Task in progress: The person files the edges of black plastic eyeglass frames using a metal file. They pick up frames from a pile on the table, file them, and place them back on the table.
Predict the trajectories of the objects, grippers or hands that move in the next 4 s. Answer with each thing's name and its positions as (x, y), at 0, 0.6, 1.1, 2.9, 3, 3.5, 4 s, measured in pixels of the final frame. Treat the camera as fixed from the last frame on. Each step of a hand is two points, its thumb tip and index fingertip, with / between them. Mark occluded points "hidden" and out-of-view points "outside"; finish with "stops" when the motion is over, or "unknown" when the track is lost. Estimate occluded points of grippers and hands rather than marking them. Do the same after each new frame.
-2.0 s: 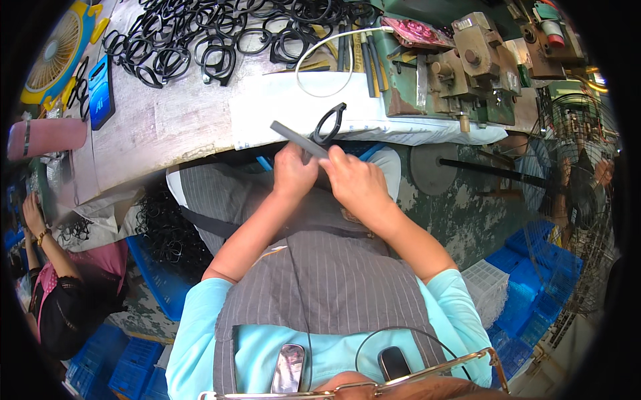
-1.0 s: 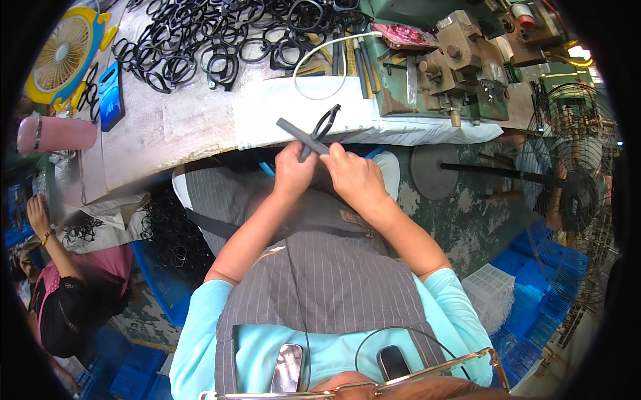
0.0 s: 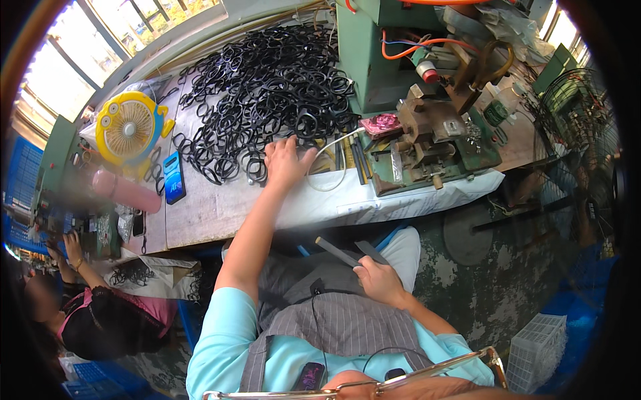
flat grey file: (339, 253) (342, 244) (340, 237) (318, 230) (313, 222) stops
black eyeglass frame: hidden (252, 173) (330, 222) stops
left hand: (305, 151)/(289, 137) (269, 175)/(258, 167) (331, 233)/(330, 232) (332, 237)/(326, 234) stops
right hand: (355, 268)/(362, 268) (359, 261)/(363, 261) (352, 247)/(360, 247) (335, 240)/(350, 243) (330, 234)/(344, 237) stops

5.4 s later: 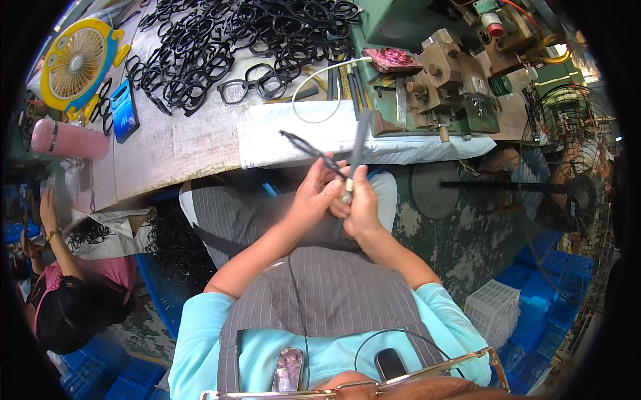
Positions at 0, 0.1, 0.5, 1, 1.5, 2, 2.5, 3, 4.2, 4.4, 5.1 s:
flat grey file: (359, 148) (331, 147) (341, 164) (313, 177) (319, 180) (299, 162) (300, 159) (315, 182) (300, 170) (300, 158) (295, 158)
black eyeglass frame: (320, 156) (316, 156) (309, 159) (310, 163) (311, 168) (307, 162) stops
left hand: (336, 179)/(329, 152) (334, 174)/(332, 156) (319, 175)/(310, 180) (313, 172)/(307, 175) (315, 176)/(306, 177) (310, 172)/(304, 176) stops
right hand: (362, 166)/(340, 175) (344, 171)/(325, 181) (347, 181)/(350, 183) (332, 190)/(348, 195) (336, 192)/(352, 195) (324, 175)/(341, 177) (320, 172)/(334, 179) (333, 198)/(352, 200) (322, 184)/(341, 184) (322, 175)/(338, 176) (320, 174)/(336, 175)

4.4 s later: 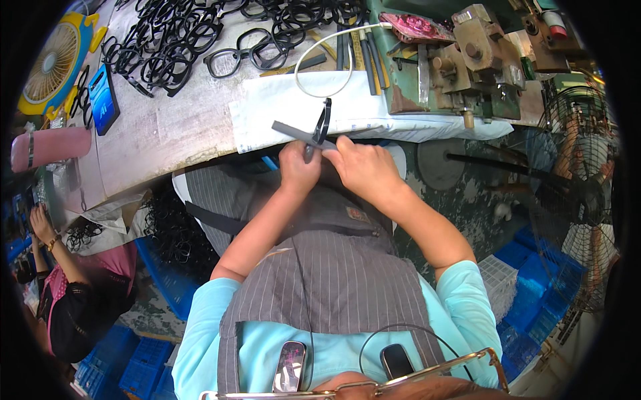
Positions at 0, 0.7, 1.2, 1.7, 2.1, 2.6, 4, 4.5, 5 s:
flat grey file: (303, 136) (298, 135) (359, 166) (328, 148) (325, 145) (326, 146) (331, 199) (331, 183) (333, 183)
left hand: (316, 148)/(312, 149) (317, 146)/(311, 149) (315, 144)/(311, 148) (320, 145)/(312, 147) (320, 146)/(314, 150) (319, 145)/(313, 150) (326, 153)/(316, 145) (235, 88)/(229, 63) (204, 89)/(209, 65)
right hand: (329, 155)/(348, 156) (328, 154)/(345, 154) (377, 184)/(392, 181) (365, 173)/(335, 151) (361, 177)/(332, 151) (360, 179)/(332, 152) (358, 223)/(338, 194) (352, 210)/(343, 181) (351, 210)/(346, 179)

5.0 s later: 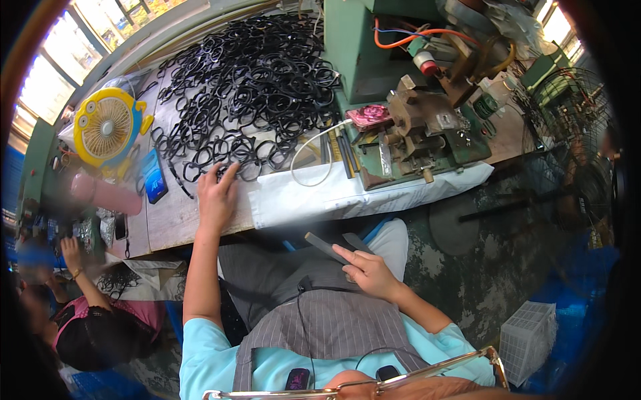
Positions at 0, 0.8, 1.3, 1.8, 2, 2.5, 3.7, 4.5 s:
flat grey file: (327, 249) (340, 224) (327, 232) (332, 237) (326, 231) (319, 225) (325, 228) (328, 233)
black eyeglass frame: (222, 172) (294, 206) (320, 213) (324, 219) (325, 219) (321, 216) stops
left hand: (231, 182)/(234, 164) (292, 219)/(300, 218) (324, 231)/(320, 224) (323, 231)/(318, 229) (324, 229)/(319, 228) (325, 227)/(321, 230) (317, 225)/(316, 228) (321, 226)/(320, 223)
right hand: (345, 271)/(336, 245) (351, 248)/(348, 221) (349, 247)/(332, 229) (354, 267)/(338, 235) (354, 256)/(332, 228) (349, 251)/(326, 224) (348, 247)/(329, 222) (354, 251)/(333, 226)

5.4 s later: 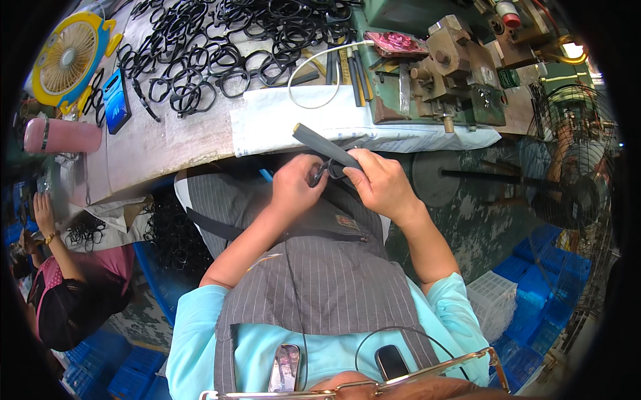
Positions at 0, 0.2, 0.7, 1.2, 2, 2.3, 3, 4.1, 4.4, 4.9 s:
flat grey file: (325, 147) (369, 135) (348, 142) (328, 170) (313, 152) (322, 170) (316, 154) (325, 169) (319, 155) (338, 178)
black eyeglass frame: (329, 168) (330, 160) (304, 149) (314, 146) (316, 146) (315, 148) (314, 144) stops
left hand: (323, 172)/(316, 161) (309, 158)/(288, 139) (327, 160)/(322, 152) (318, 158)/(312, 158) (315, 159)/(311, 157) (315, 159)/(311, 158) (318, 161)/(313, 149) (309, 159)/(306, 151) (305, 158)/(307, 150) (298, 155)/(310, 153)
right hand: (348, 170)/(348, 151) (364, 167)/(364, 166) (345, 169)/(336, 171) (350, 193)/(340, 164) (336, 179)/(328, 150) (342, 191)/(333, 162) (338, 176)/(329, 147) (338, 195)/(336, 165) (334, 181)/(332, 153) (357, 205)/(351, 177)

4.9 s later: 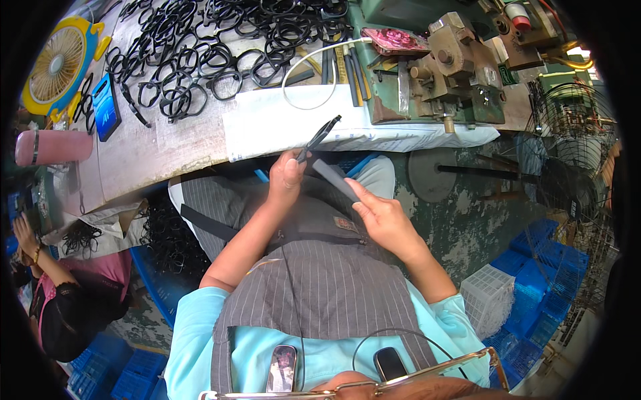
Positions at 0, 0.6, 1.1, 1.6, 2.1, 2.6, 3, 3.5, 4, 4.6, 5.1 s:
flat grey file: (335, 180) (323, 158) (305, 156) (299, 157) (307, 154) (344, 172) (322, 156) (325, 175) (324, 153) (323, 164) (322, 164)
black eyeglass frame: (311, 144) (312, 148) (313, 148) (315, 151) (315, 150) (312, 148) (313, 146) (314, 148) (329, 152) (318, 147) (318, 146)
left hand: (294, 158)/(306, 155) (288, 153)/(296, 165) (288, 155)/(300, 158) (290, 153)/(301, 159) (290, 152)/(300, 156) (287, 152)/(302, 154) (288, 151)/(299, 157) (289, 155)/(302, 153) (306, 160)/(311, 154) (299, 155)/(304, 158) (301, 155)/(304, 156)
right hand: (355, 207)/(348, 179) (338, 173)/(330, 153) (325, 166)/(335, 164) (322, 171)/(329, 168) (327, 169)/(336, 166) (353, 183)/(356, 176) (333, 170)/(343, 169) (338, 198)/(348, 198) (332, 177)/(342, 179) (334, 187)/(347, 188) (334, 185)/(345, 185)

